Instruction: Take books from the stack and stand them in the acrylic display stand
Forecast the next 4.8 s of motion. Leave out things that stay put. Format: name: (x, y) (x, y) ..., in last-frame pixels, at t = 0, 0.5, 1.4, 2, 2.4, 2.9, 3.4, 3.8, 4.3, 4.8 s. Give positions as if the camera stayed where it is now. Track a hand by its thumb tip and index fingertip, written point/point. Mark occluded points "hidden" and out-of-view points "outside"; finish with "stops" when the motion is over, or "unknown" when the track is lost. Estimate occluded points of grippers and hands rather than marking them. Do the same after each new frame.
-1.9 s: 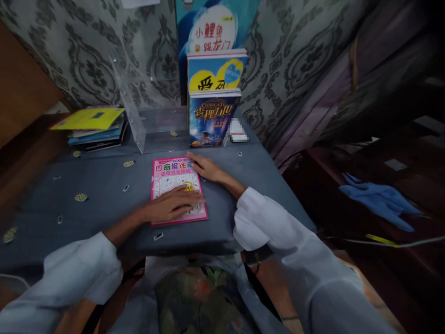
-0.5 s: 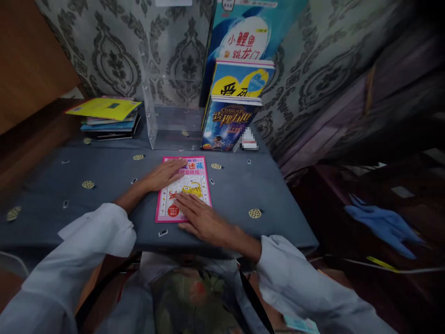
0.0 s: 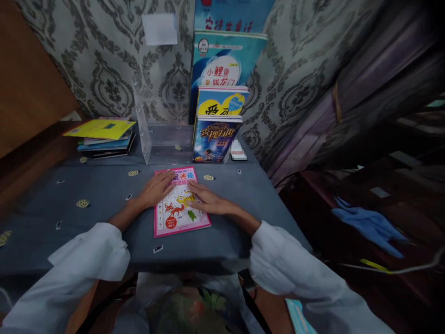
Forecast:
pink picture puzzle book: (179, 199) (178, 201) (179, 197) (172, 191) (172, 192) (172, 180) outside (143, 15) (154, 31) (161, 50)
left hand: (174, 185)/(176, 175) (160, 174)/(156, 168) (161, 158)/(168, 163) (164, 192)/(156, 164) (159, 198)/(154, 172) (158, 185)/(153, 156) (115, 3)/outside (125, 27)/(119, 4) (134, 36)/(135, 31) (141, 49)/(142, 46)
right hand: (183, 204)/(183, 185) (184, 186)/(188, 173) (187, 174)/(180, 176) (184, 192)/(184, 171) (193, 198)/(190, 174) (193, 185)/(187, 170) (179, 20)/(172, 3) (182, 29)/(175, 15) outside outside

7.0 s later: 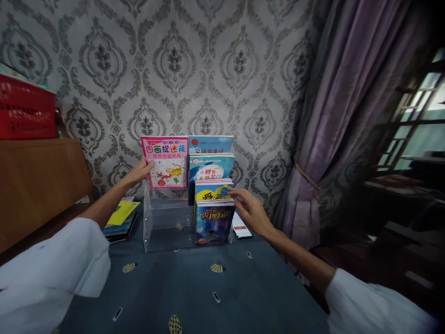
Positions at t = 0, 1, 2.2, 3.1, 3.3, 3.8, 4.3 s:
right hand: (235, 200)/(226, 196) (221, 173)/(211, 172) (199, 141)/(189, 135) (195, 141)/(186, 137) (194, 141)/(184, 137) (190, 137)/(183, 135) (187, 135)/(182, 132)

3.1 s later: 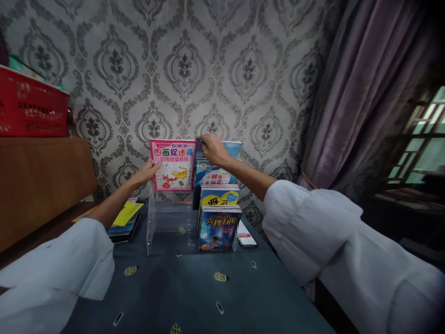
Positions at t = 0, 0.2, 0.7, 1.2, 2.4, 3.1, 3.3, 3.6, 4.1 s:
left hand: (164, 163)/(161, 162) (164, 163)/(162, 161) (164, 160)/(165, 160) (160, 155)/(162, 159) (160, 158)/(163, 158) (163, 159)/(160, 157) unknown
right hand: (203, 145)/(194, 141) (202, 145)/(192, 141) (198, 142)/(191, 139) (194, 139)/(189, 135) (194, 142)/(189, 139) (193, 146)/(187, 138) (194, 148)/(188, 138) (194, 151)/(189, 140) (247, 218)/(246, 205)

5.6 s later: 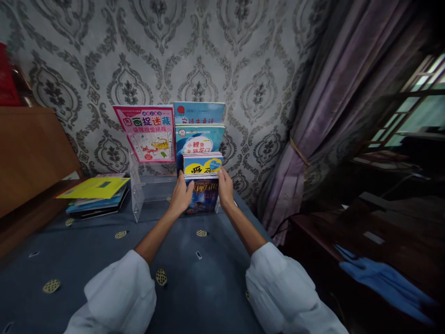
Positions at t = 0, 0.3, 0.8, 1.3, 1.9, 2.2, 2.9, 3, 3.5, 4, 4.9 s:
yellow math workbook: (96, 188) (96, 188) (96, 188) (96, 188) (91, 189) (92, 189) (87, 240) (87, 253) (123, 273) (128, 267) (136, 266)
left hand: (192, 182)/(183, 169) (192, 181)/(184, 169) (192, 181)/(184, 168) (193, 181)/(185, 168) (114, 202)/(109, 187) (107, 199)/(114, 191) (85, 274)/(104, 254) (88, 288)/(107, 265) (171, 297)/(170, 273) (115, 259)/(119, 244) (105, 259)/(111, 244)
right hand: (219, 169)/(214, 162) (219, 171)/(215, 164) (220, 172)/(214, 167) (222, 170)/(215, 172) (203, 218)/(196, 208) (178, 241)/(169, 236) (178, 241)/(171, 240) (177, 241)/(171, 239) (168, 255)/(160, 248) (126, 270)/(123, 253) (157, 241)/(164, 227)

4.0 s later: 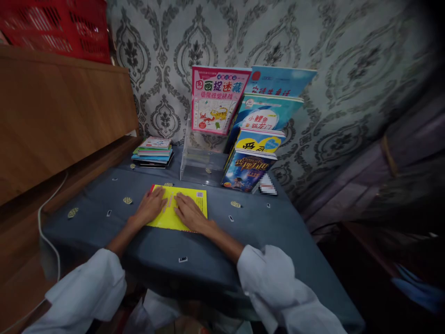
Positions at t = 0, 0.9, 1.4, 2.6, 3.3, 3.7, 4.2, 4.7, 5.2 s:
left hand: (165, 200)/(167, 192) (159, 198)/(162, 190) (162, 199)/(162, 190) (166, 189)/(168, 190) (162, 182)/(166, 181) (164, 191)/(168, 188) (184, 203)/(187, 194) (205, 250)/(216, 235) (175, 235)/(179, 207)
right hand: (174, 209)/(172, 198) (197, 199)/(201, 191) (197, 199)/(200, 190) (156, 229)/(149, 220) (171, 203)/(168, 193) (201, 208)/(196, 198) (208, 202)/(201, 194) (206, 205)/(200, 196) (200, 213)/(199, 199)

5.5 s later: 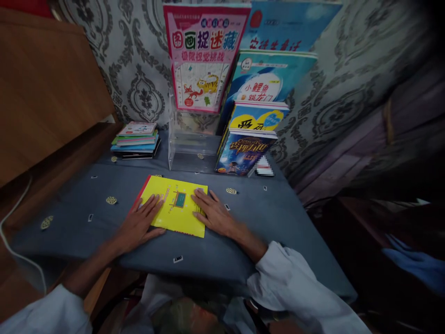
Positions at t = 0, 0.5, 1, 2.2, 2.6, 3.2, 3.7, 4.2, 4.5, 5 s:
yellow math workbook: (172, 205) (175, 226) (182, 251) (187, 200) (192, 217) (193, 212) stops
left hand: (163, 229)/(165, 201) (162, 267)/(166, 216) (166, 266)/(175, 238) (160, 186)/(166, 189) (168, 204)/(169, 198) (168, 192)/(173, 184) (168, 192)/(173, 185) (169, 186)/(174, 180) (191, 189)/(192, 180) (204, 249)/(218, 245)
right hand: (193, 213)/(189, 197) (195, 252)/(193, 224) (224, 307)/(208, 253) (211, 195)/(204, 191) (206, 205)/(207, 196) (196, 199)/(188, 183) (201, 193)/(194, 181) (214, 184)/(206, 177) (213, 183)/(206, 177) (209, 186)/(207, 176)

